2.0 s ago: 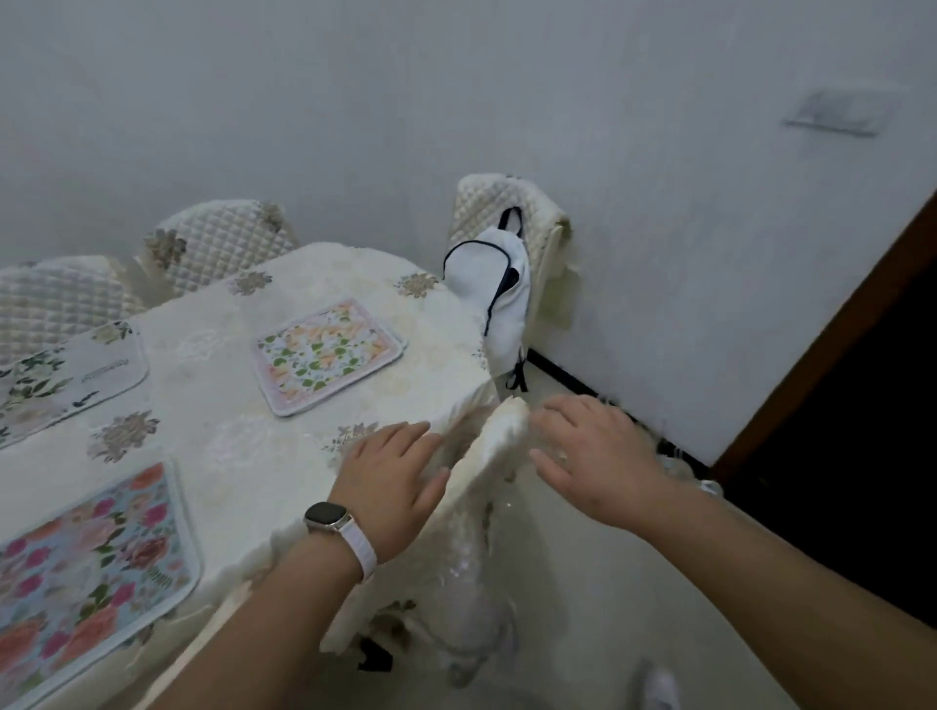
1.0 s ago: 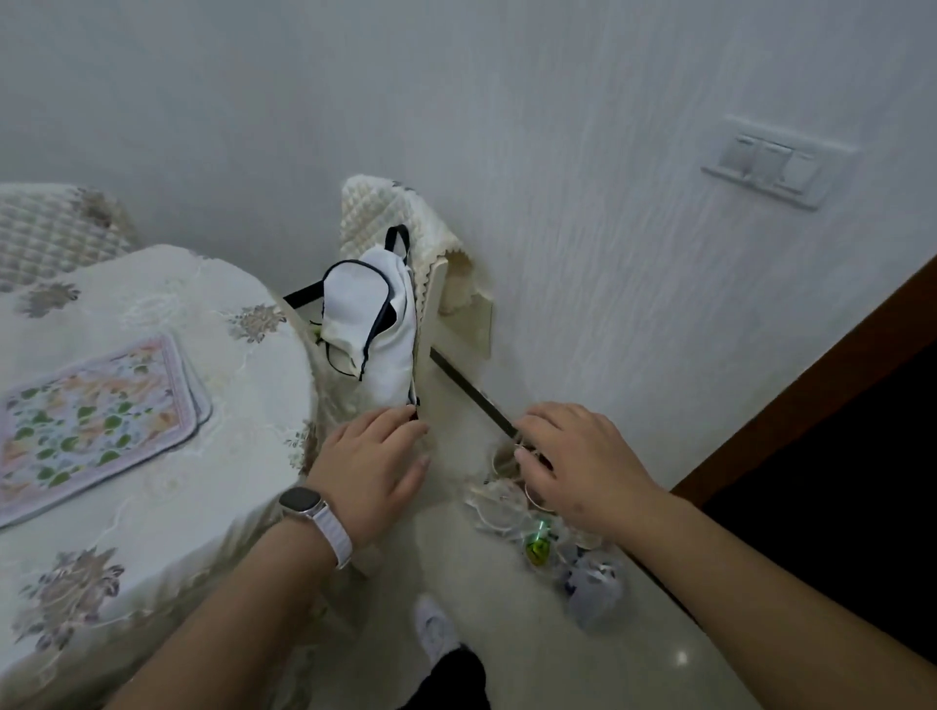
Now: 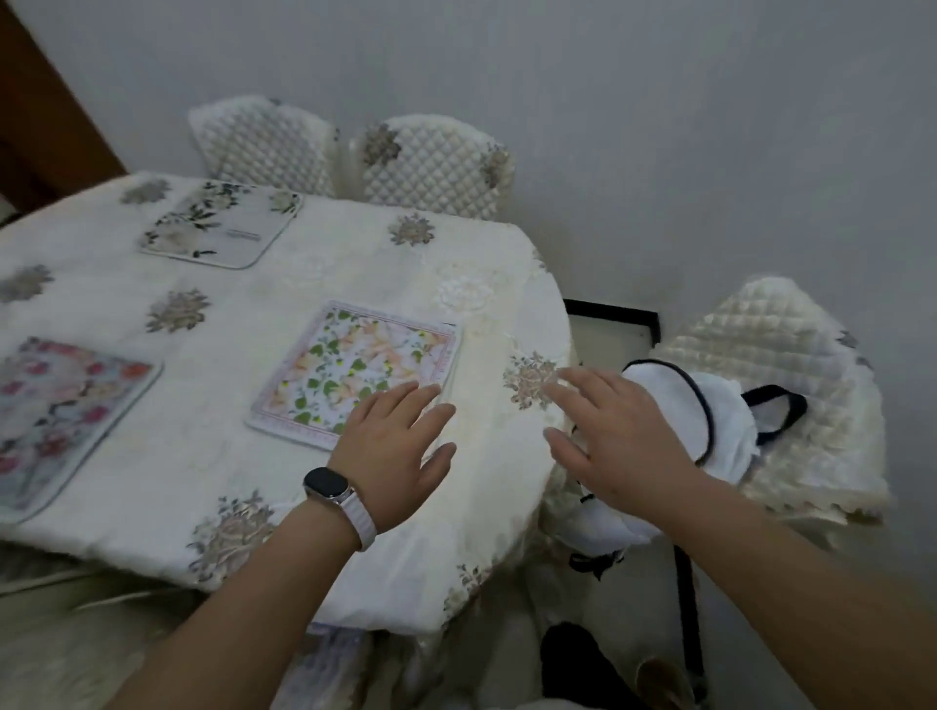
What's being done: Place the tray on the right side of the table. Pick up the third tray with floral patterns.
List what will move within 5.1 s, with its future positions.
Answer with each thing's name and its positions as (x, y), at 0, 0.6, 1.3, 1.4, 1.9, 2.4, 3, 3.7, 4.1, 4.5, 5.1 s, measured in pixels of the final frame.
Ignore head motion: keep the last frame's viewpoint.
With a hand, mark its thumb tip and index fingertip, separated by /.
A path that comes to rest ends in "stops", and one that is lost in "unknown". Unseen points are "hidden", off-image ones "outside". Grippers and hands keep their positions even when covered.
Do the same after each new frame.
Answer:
placemat with orange lilies and green leaves: (357, 372) (357, 372) (367, 379) (362, 384) (359, 389) (368, 392) (229, 497) outside outside outside outside
left hand: (444, 447)/(441, 418) (427, 417)/(401, 411) (359, 452)/(349, 461) (352, 450)/(347, 459) (349, 446)/(339, 444) (342, 460)/(337, 455) (195, 638)/(186, 625) outside unknown
right hand: (552, 430)/(550, 395) (512, 341)/(491, 330) (452, 347)/(448, 330) (445, 344)/(444, 327) (438, 334)/(432, 330) (446, 336)/(438, 333) (349, 409)/(340, 403) outside outside outside outside

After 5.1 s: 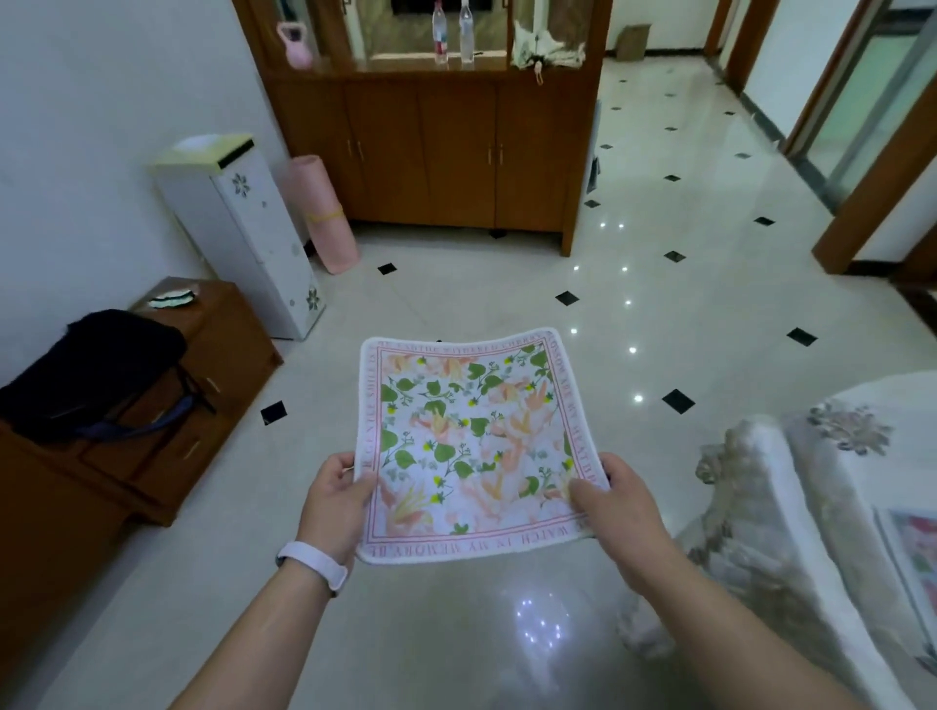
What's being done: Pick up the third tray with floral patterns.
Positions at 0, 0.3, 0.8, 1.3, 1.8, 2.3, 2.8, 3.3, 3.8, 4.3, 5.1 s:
placemat with orange lilies and green leaves: (471, 444) (513, 353) (574, 231) (663, 209) (779, 168) (877, 160) outside outside outside outside outside
left hand: (374, 479)/(373, 468) (438, 373)/(440, 363) (513, 240)/(516, 232) (610, 206)/(613, 199) (720, 165)/(726, 158) (826, 153)/(833, 146) outside outside outside outside outside
right hand: (579, 487)/(567, 472) (595, 394)/(589, 387) (624, 276)/(622, 267) (697, 247)/(699, 242) (809, 207)/(810, 203) (886, 190)/(894, 189) outside outside outside outside outside

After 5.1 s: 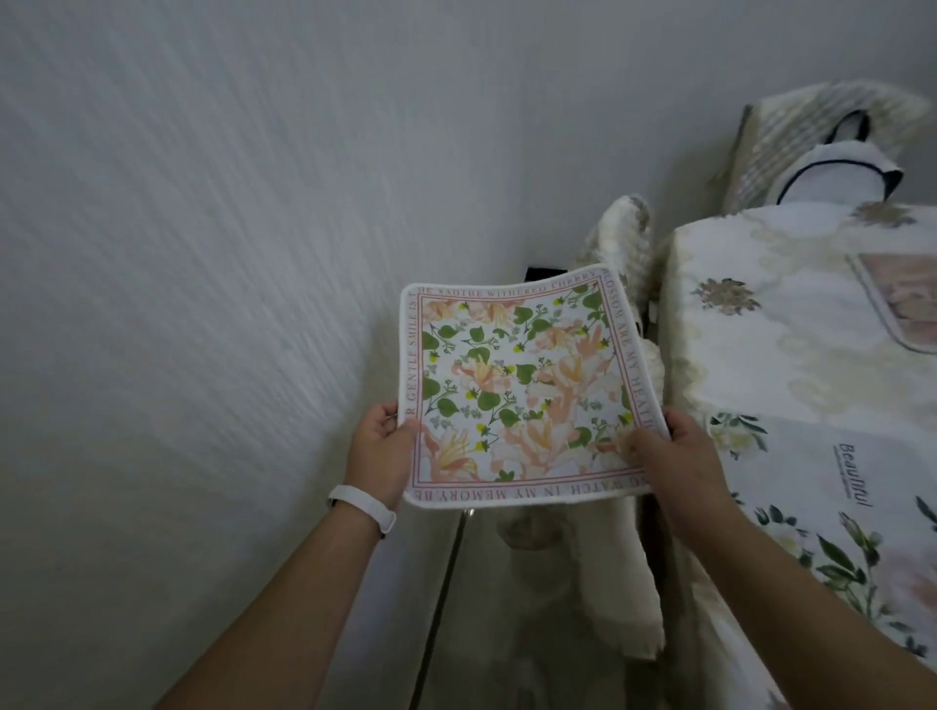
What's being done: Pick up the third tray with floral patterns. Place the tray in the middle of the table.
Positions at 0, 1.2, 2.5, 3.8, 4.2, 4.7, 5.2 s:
placemat with orange lilies and green leaves: (523, 386) (757, 264) (762, 274) (766, 318) (760, 323) stops
left hand: (416, 423)/(419, 411) (677, 199)/(685, 196) (720, 200)/(720, 202) (736, 244)/(741, 243) (724, 253)/(740, 251) (682, 264)/(720, 259) (678, 262)/(705, 265)
right hand: (631, 440)/(624, 421) (787, 276)/(780, 279) (756, 292)/(757, 289) (737, 323)/(735, 328) (726, 328)/(755, 344) (692, 324)/(722, 334) (687, 324)/(711, 330)

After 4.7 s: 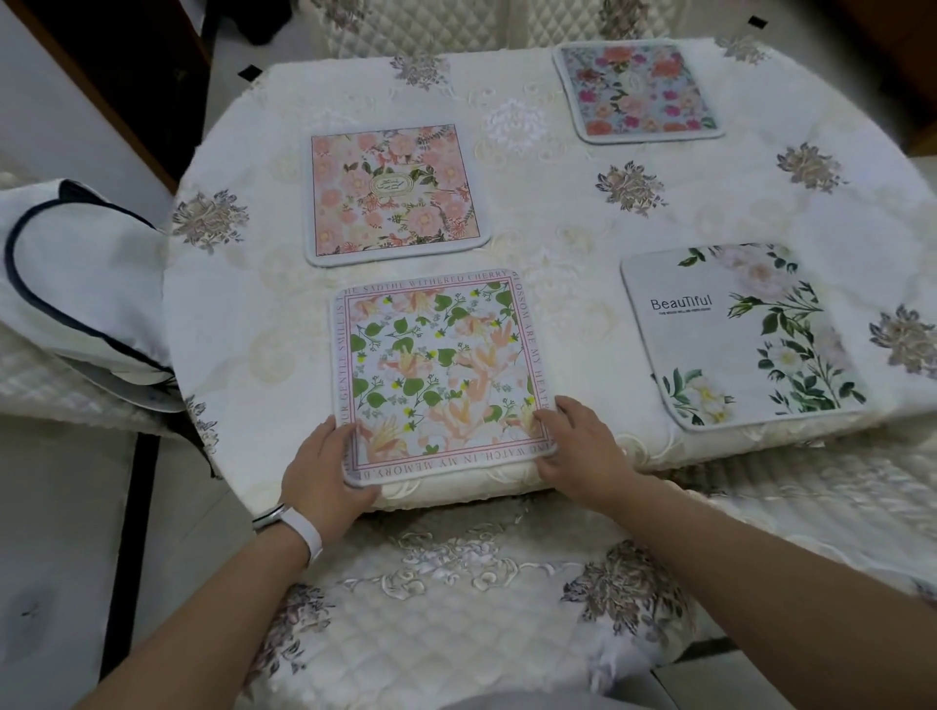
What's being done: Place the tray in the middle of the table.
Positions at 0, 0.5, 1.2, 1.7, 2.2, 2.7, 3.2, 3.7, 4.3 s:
left hand: (379, 490)/(349, 427) (369, 498)/(353, 449) (369, 496)/(352, 438) (375, 490)/(356, 437) (547, 410)/(526, 370) (856, 358)/(801, 323) outside/(900, 283) outside outside
right hand: (542, 461)/(540, 419) (545, 468)/(542, 434) (544, 459)/(542, 420) (548, 457)/(546, 413) (676, 372)/(670, 338) outside outside outside outside

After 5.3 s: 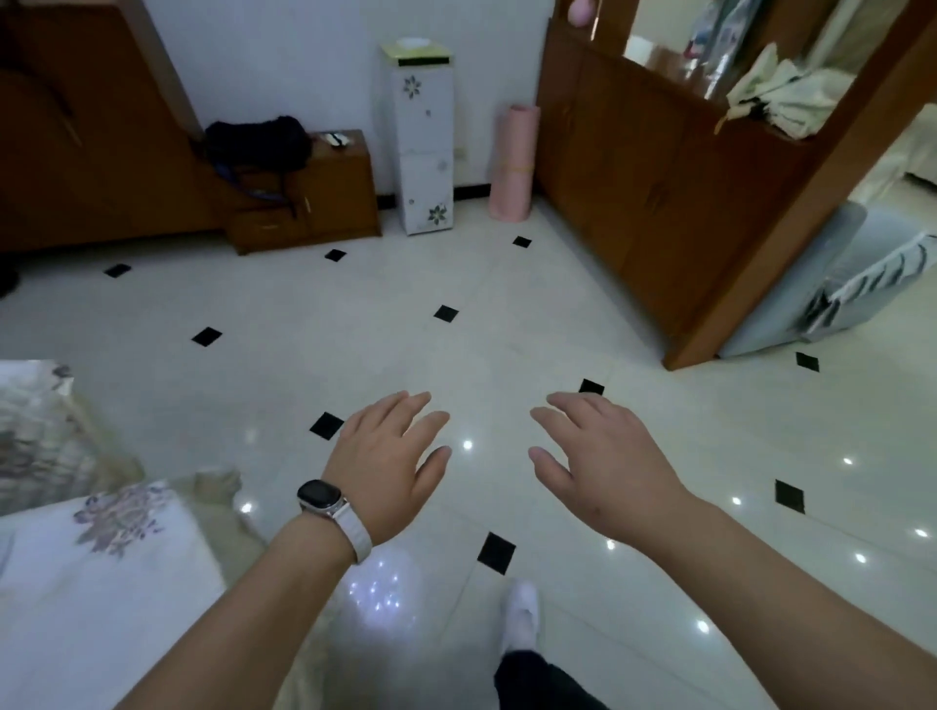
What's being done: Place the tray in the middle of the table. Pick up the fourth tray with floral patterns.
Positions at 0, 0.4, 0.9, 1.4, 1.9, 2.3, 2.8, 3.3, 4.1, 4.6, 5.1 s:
left hand: (440, 449)/(437, 426) (369, 304)/(362, 301) (258, 203)/(244, 201) (128, 157)/(122, 158) outside outside outside outside outside outside outside
right hand: (539, 451)/(542, 426) (436, 285)/(434, 279) (327, 189)/(322, 187) (189, 141)/(189, 141) (43, 136)/(39, 139) outside outside outside outside outside outside

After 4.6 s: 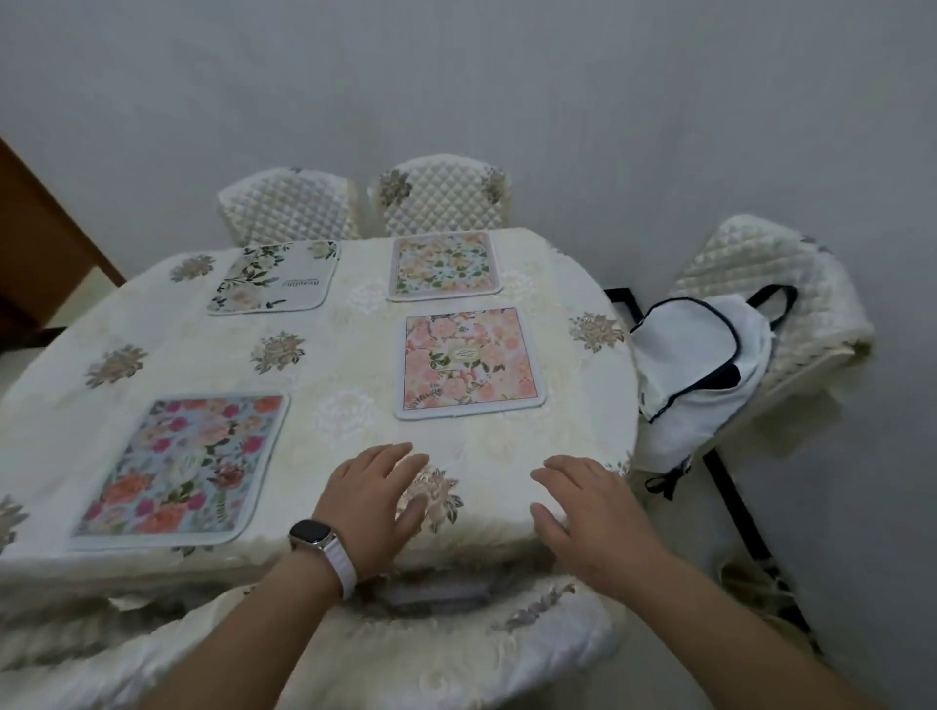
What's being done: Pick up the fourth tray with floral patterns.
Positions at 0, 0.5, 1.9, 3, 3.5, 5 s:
placemat with pink roses and an oval emblem: (467, 359) (467, 359) (474, 386) (493, 441) (454, 453) (445, 454)
left hand: (419, 498)/(419, 465) (404, 445)/(400, 437) (454, 455)/(454, 469) (422, 431)/(420, 426) (378, 469)/(379, 463) (375, 542)/(362, 494)
right hand: (540, 509)/(539, 485) (540, 457)/(546, 445) (506, 430)/(511, 424) (559, 467)/(554, 449) (529, 455)/(528, 439) (515, 525)/(529, 490)

